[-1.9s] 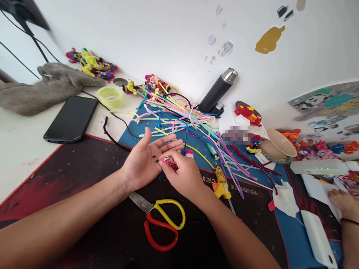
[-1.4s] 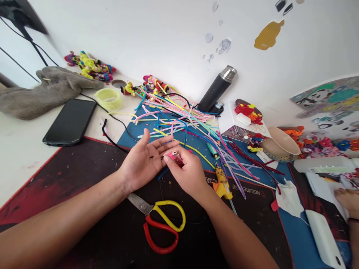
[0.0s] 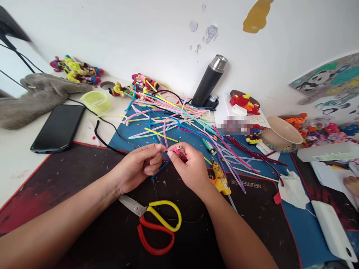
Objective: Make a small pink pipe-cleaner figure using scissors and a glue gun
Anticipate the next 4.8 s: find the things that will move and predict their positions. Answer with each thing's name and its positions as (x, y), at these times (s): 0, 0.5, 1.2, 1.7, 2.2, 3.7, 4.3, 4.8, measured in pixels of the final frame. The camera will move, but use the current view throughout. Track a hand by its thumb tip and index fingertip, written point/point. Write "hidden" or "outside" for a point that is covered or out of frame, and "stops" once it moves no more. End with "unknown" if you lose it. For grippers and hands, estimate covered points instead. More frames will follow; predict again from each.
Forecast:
pink lighter: (180, 152) (181, 152) (180, 153) (183, 151) (180, 151) (173, 157) (177, 155) (180, 153)
left hand: (165, 144)/(165, 151) (172, 151)/(163, 154) (171, 151)/(163, 154) (168, 148)/(160, 151) (167, 147)/(160, 150) (168, 157)/(160, 160) (166, 154)/(157, 157) (168, 153)/(160, 157)
right hand: (170, 151)/(169, 153) (171, 151)/(169, 152) (170, 151)/(168, 152) (171, 150)/(171, 154) (171, 149)/(177, 163) (164, 160)/(176, 166) (165, 155)/(175, 163) (169, 152)/(169, 155)

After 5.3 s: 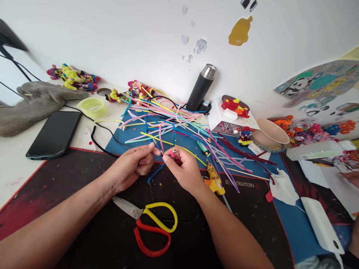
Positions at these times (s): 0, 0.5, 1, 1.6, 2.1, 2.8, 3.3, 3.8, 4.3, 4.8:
pink lighter: (176, 156) (169, 160) (158, 167) (154, 160) (155, 159) (157, 160) (156, 163) (154, 165) (150, 167) (155, 160)
tiny black pipe-cleaner piece: (151, 159) (141, 163) (140, 164) hidden hidden (141, 164) (140, 165) (138, 166) (133, 168) (133, 167)
left hand: (159, 146)/(157, 155) (132, 131)/(154, 136) (127, 129)/(154, 134) (135, 129)/(159, 139) (135, 130)/(159, 138) (133, 130)/(156, 137) (131, 130)/(156, 138) (131, 129)/(156, 136) (127, 128)/(158, 135) (127, 130)/(157, 134)
right hand: (164, 156)/(165, 159) (156, 159)/(159, 165) (147, 168)/(146, 169) (145, 162)/(143, 162) (147, 161)/(146, 162) (149, 161)/(146, 162) (148, 165)/(146, 164) (146, 166)/(144, 164) (143, 167)/(136, 166) (147, 161)/(142, 159)

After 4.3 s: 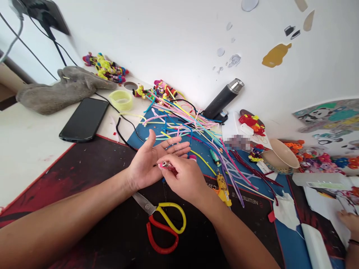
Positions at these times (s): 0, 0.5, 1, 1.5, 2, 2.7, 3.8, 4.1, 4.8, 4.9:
pink lighter: (169, 167) (175, 162) (173, 163) (173, 164) (173, 164) (175, 163) (181, 168) stops
right hand: (162, 166)/(156, 164) (167, 161)/(162, 159) (165, 163)/(163, 162) (165, 164)/(162, 163) (164, 164)/(162, 163) (167, 164)/(163, 160) (172, 164)/(165, 163) stops

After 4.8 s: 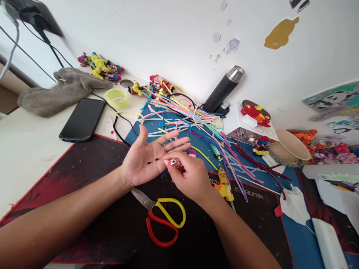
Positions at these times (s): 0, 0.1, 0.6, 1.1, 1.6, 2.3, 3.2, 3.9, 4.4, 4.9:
pink lighter: (176, 164) (177, 164) (175, 165) (175, 165) (174, 163) (174, 162) (171, 162) (173, 162) (189, 156) (190, 155)
tiny black pipe-cleaner piece: (156, 159) (157, 159) (157, 159) (157, 160) (158, 160) (158, 160) (158, 160) (160, 159) (175, 149) (176, 149)
left hand: (149, 122)/(178, 133) (148, 122)/(179, 132) (149, 122)/(179, 132) (149, 122)/(178, 133) (148, 123)/(179, 134) (148, 124)/(180, 135) (150, 124)/(180, 136) (155, 124)/(179, 139) (177, 146)/(170, 156) (180, 152)/(171, 157)
right hand: (169, 161)/(162, 160) (169, 161)/(162, 161) (168, 162)/(162, 161) (168, 163)/(161, 161) (166, 162)/(161, 159) (165, 162)/(162, 160) (163, 161)/(159, 160) (165, 160)/(162, 161) (178, 152)/(177, 153) (179, 151)/(177, 153)

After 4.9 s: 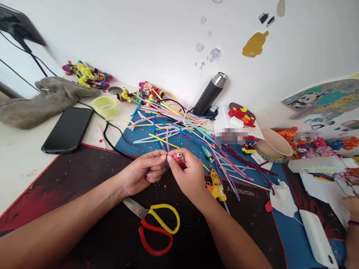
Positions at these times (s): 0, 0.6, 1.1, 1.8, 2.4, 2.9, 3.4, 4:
pink lighter: (180, 159) (182, 160) (184, 160) (187, 160) (186, 163) (179, 167) stops
tiny black pipe-cleaner piece: (167, 154) (169, 158) (170, 158) (170, 158) (171, 162) (172, 163) stops
left hand: (170, 157)/(162, 162) (172, 157)/(165, 160) (173, 158)/(167, 162) (173, 156)/(165, 160) (172, 159)/(167, 163) (174, 161)/(167, 165) (174, 163)/(168, 168) (177, 168)/(169, 172)
right hand: (170, 156)/(168, 158) (171, 157)/(169, 159) (173, 156)/(170, 160) (176, 158)/(173, 161) (174, 163)/(176, 168) (167, 166)/(182, 174) (168, 168)/(181, 176) (170, 169)/(178, 176)

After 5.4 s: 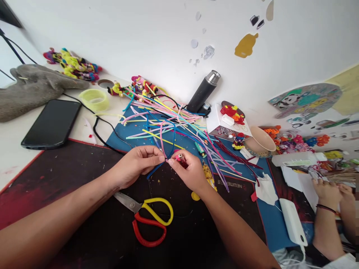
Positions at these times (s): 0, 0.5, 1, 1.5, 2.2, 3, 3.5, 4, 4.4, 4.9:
pink lighter: (181, 159) (181, 159) (183, 158) (181, 159) (180, 158) (179, 161) (168, 163) (159, 163) (159, 161) (164, 165)
tiny black pipe-cleaner piece: (166, 158) (166, 158) (167, 157) (166, 158) (166, 158) hidden hidden (144, 162) stops
left hand: (169, 157)/(161, 162) (170, 158)/(163, 163) (169, 156)/(165, 158) (170, 158)/(165, 159) (170, 158)/(164, 161) (156, 136)/(160, 147) (138, 124)/(163, 136) (140, 127)/(167, 140) (139, 127)/(165, 139) (136, 126)/(163, 136)
right hand: (169, 160)/(172, 163) (169, 159)/(169, 159) (171, 157)/(171, 160) (169, 158)/(169, 161) (169, 157)/(169, 161) (167, 159)/(168, 162) (156, 161)/(156, 164) (149, 162)/(148, 163) (149, 160)/(147, 160) (152, 165)/(147, 165)

